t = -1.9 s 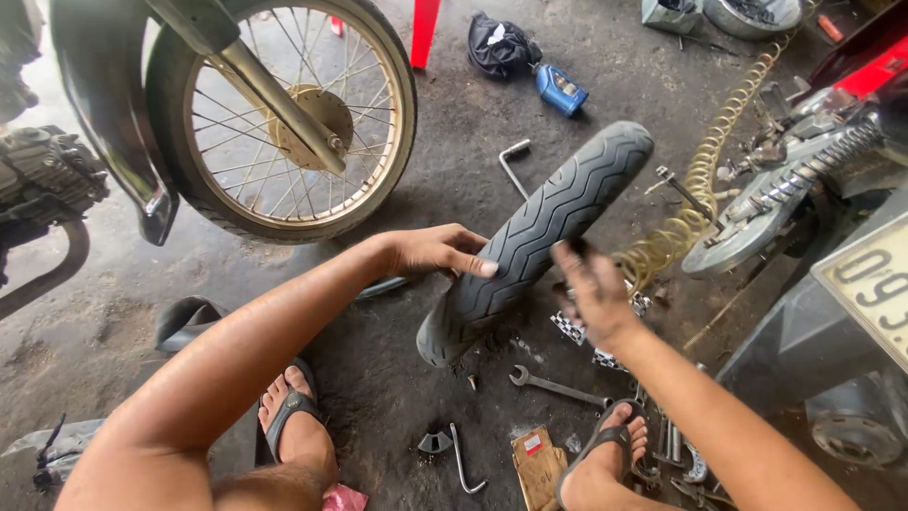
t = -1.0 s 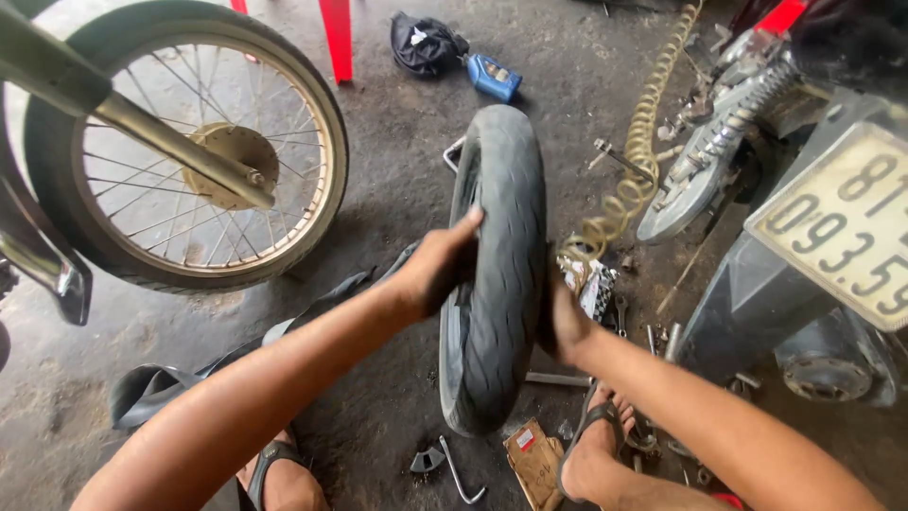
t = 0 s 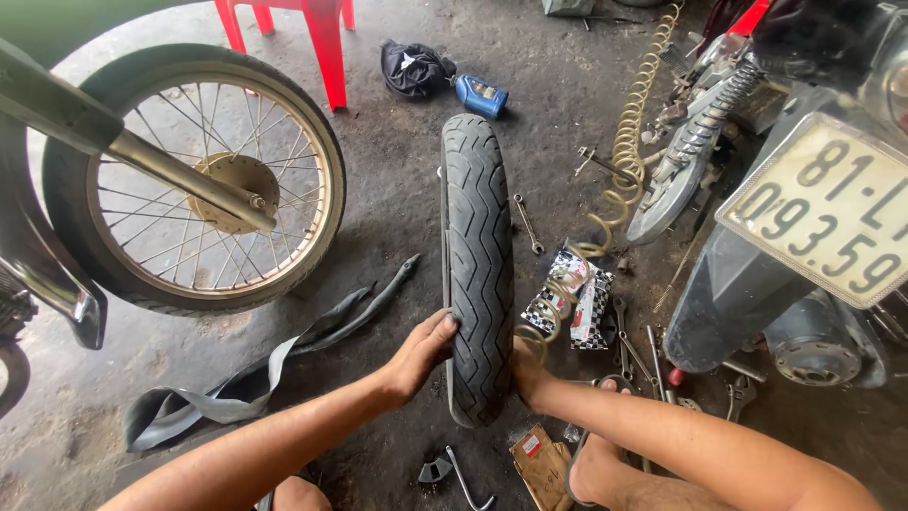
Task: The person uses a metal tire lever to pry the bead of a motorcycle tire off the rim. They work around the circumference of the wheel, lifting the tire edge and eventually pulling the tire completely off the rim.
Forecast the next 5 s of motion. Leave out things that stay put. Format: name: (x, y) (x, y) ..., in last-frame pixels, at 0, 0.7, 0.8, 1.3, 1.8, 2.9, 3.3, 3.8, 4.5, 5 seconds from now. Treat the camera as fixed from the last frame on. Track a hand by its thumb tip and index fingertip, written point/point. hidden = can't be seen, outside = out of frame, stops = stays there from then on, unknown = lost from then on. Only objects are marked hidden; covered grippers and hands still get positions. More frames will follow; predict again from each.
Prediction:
motorcycle wheel with black alloy rim and zigzag tire: (477, 270) (467, 279) (467, 280) (487, 286) (462, 278) (452, 279) (483, 260) (491, 254) (457, 265) (494, 240)
yellow coiled air hose: (626, 168) (635, 154) (634, 154) (645, 165) (639, 154) (567, 130) (592, 118) (591, 121) (572, 131) (594, 103)
left hand: (451, 317)/(472, 312) (435, 241)/(463, 242) (436, 244)/(462, 246) (459, 246)/(487, 254) (432, 234)/(450, 245) (405, 268)/(423, 262) (395, 281)/(413, 271) (403, 351)/(393, 283) (471, 275)/(436, 211) (410, 346)/(435, 299)
right hand: (495, 337)/(477, 340) (498, 222)/(446, 251) (499, 232)/(457, 253) (537, 262)/(484, 266) (466, 288)/(471, 277) (524, 243)/(539, 174) (566, 216)/(583, 152) (579, 212)/(598, 151) (500, 249)/(469, 187) (553, 207)/(549, 138)

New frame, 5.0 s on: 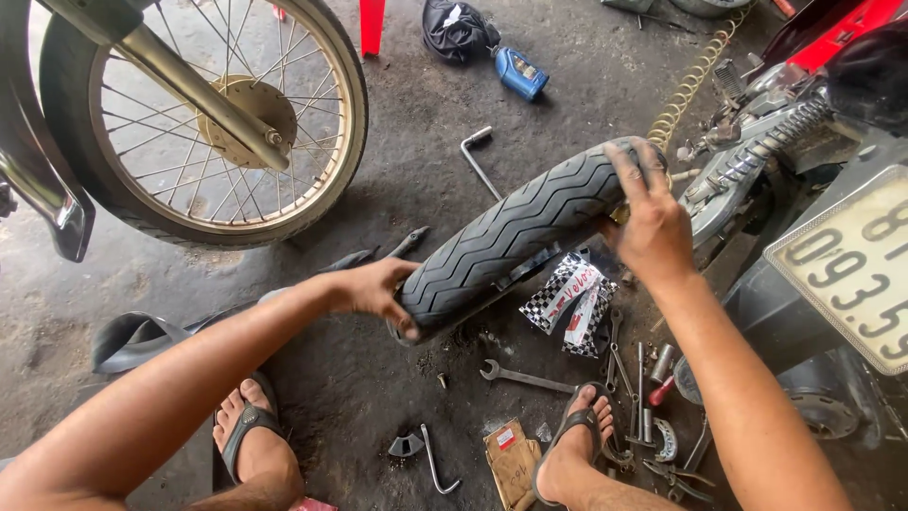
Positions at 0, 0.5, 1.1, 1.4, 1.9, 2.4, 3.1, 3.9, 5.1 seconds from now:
motorcycle wheel with black alloy rim and zigzag tire: (525, 241) (525, 236) (498, 245) (510, 241) (513, 237) (506, 239) (526, 228) (514, 234) (521, 222)
yellow coiled air hose: (670, 121) (666, 119) (671, 148) (670, 129) (671, 130) (661, 120) (675, 107) (661, 113) (649, 109)
left hand: (415, 337)/(444, 289) (424, 348)/(412, 281) (471, 262)/(476, 195) (400, 327)/(428, 261) (408, 310)/(397, 245) (461, 291)/(478, 213) (431, 310)/(413, 260) (409, 325)/(406, 258) (396, 316)/(406, 264)
right hand: (592, 219)/(612, 147) (595, 211)/(619, 140) (544, 216)/(560, 146) (589, 209)/(612, 141) (608, 203)/(643, 138) (600, 221)/(605, 145) (610, 208)/(638, 133) (613, 210)/(629, 141) (614, 187)/(646, 133)

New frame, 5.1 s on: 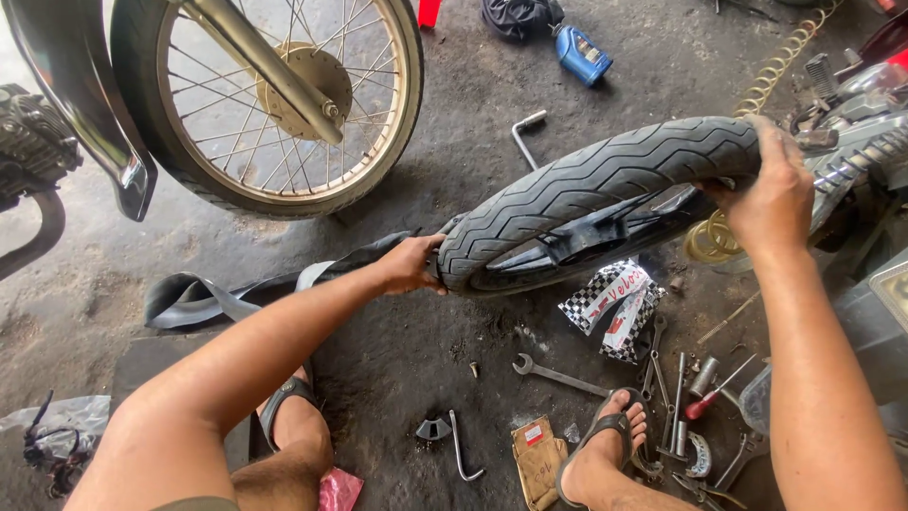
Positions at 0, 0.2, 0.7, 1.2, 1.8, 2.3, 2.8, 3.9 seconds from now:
motorcycle wheel with black alloy rim and zigzag tire: (589, 210) (590, 208) (595, 209) (634, 251) (618, 257) (589, 221) (549, 278) (557, 225)
yellow coiled air hose: (759, 97) (770, 94) (798, 89) (799, 93) (790, 131) (769, 160) (803, 163) (770, 186)
left hand: (444, 293)/(459, 241) (432, 275)/(459, 237) (516, 189)/(526, 182) (605, 384)/(621, 319) (612, 434)/(623, 349) (597, 350)/(608, 298) (567, 146)/(611, 188) (489, 346)/(502, 300)
right hand: (699, 182)/(750, 124) (698, 179)/(748, 119) (701, 177)/(754, 108) (742, 166)/(736, 111) (698, 181)/(689, 132) (599, 299)/(589, 282) (642, 223)/(591, 211) (548, 330)/(514, 316)

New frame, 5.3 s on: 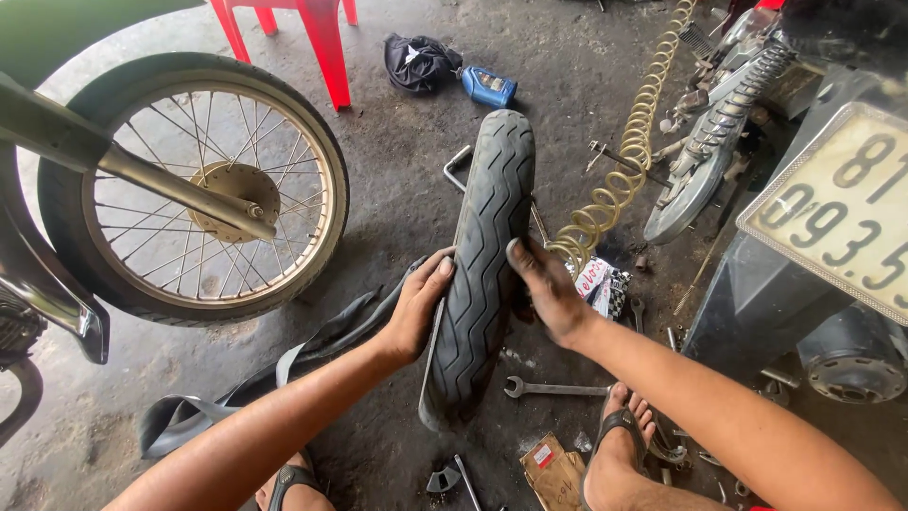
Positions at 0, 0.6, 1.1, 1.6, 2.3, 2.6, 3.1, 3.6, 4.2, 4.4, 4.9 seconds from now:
motorcycle wheel with black alloy rim and zigzag tire: (478, 270) (472, 248) (498, 226) (491, 258) (491, 284) (509, 300) (509, 306) (510, 311) (514, 314) stops
yellow coiled air hose: (634, 153) (625, 156) (633, 171) (634, 155) (637, 157) (654, 174) (649, 171) (648, 170) (661, 173) (661, 176) (672, 172)
left hand: (446, 262)/(472, 253) (427, 299)/(453, 291) (456, 363)/(459, 309) (463, 242)/(480, 235) (490, 280)/(498, 273) (514, 322)/(512, 309) (510, 344)/(507, 322) (511, 361)/(511, 335) (504, 369)/(501, 341) (502, 371)/(498, 342) (504, 367)/(496, 334)
right hand: (514, 246)/(492, 228) (479, 282)/(481, 245) (504, 336)/(486, 307) (511, 230)/(489, 236) (516, 316)/(515, 300) (514, 331)/(513, 309) (517, 352)/(515, 337) (510, 367)/(529, 366) (511, 377)/(502, 336) stops

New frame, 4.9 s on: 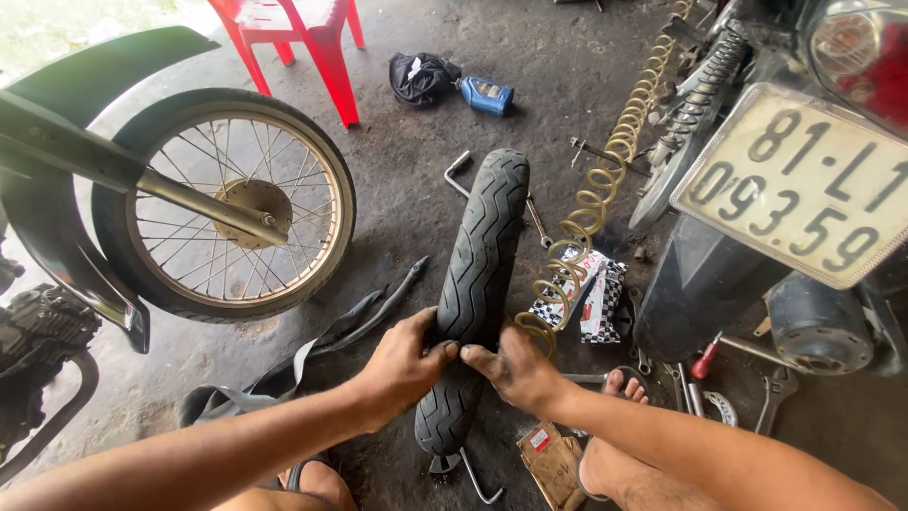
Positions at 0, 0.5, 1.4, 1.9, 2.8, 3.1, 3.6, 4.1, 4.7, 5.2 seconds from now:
motorcycle wheel with black alloy rim and zigzag tire: (472, 301) (427, 272) (416, 237) (417, 238) (416, 253) (422, 234) (414, 232) (411, 236) (414, 243) (418, 248)
yellow coiled air hose: (613, 163) (587, 189) (597, 193) (552, 197) (569, 211) (556, 199) (534, 196) (535, 199) (534, 201) (552, 202)
left hand: (455, 344)/(456, 317) (421, 247)/(374, 209) (354, 211)/(330, 176) (377, 208)/(346, 179) (347, 169)/(354, 187) (378, 172)/(358, 156) (391, 198)/(357, 177) (392, 202)/(356, 183) (401, 214)/(358, 188) (399, 219)/(358, 188)
right hand: (467, 349)/(465, 323) (492, 400)/(503, 382) (529, 375)/(515, 366) (466, 430)/(450, 423) (398, 383)/(383, 366) (372, 323)/(373, 321) (366, 307)/(360, 312) (360, 308)/(355, 320) (361, 312)/(359, 319) (368, 312)/(372, 308)

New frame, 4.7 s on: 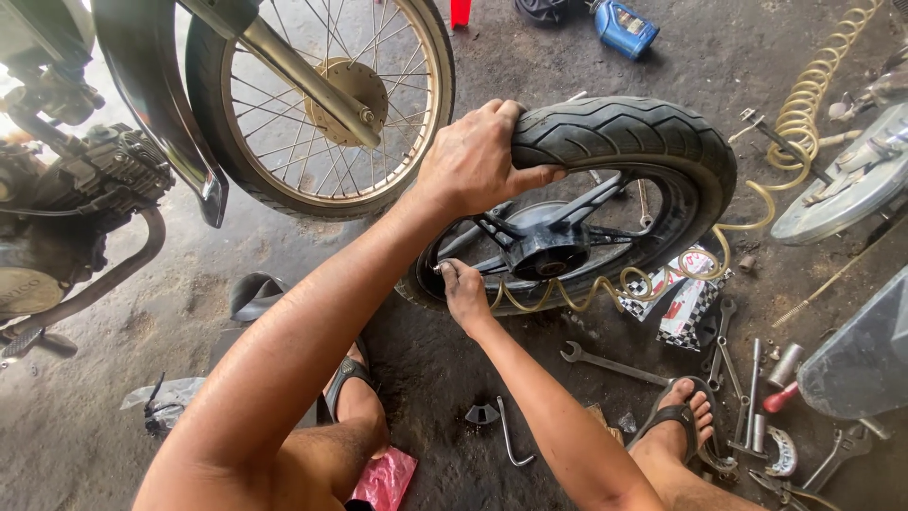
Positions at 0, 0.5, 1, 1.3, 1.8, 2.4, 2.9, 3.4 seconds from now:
motorcycle wheel with black alloy rim and zigzag tire: (562, 216) (568, 224) (565, 227) (562, 228) (557, 235) (566, 225) (566, 227) (573, 234)
yellow coiled air hose: (756, 207) (786, 215) (785, 208) (782, 210) (763, 192) (804, 198) stops
left hand: (560, 177)/(507, 126) (559, 184)/(512, 127) (575, 166)/(514, 126) (576, 166)/(510, 135) (582, 172)/(515, 132) (578, 162)/(513, 130) (581, 172)/(517, 131) (591, 187)/(539, 133)
right hand: (444, 262)/(437, 269) (454, 266)/(456, 261) (569, 384)/(570, 385) (561, 389)/(567, 388) (554, 378)/(563, 364) (488, 304)/(456, 305) (474, 293)/(457, 293) (448, 282)/(443, 285)

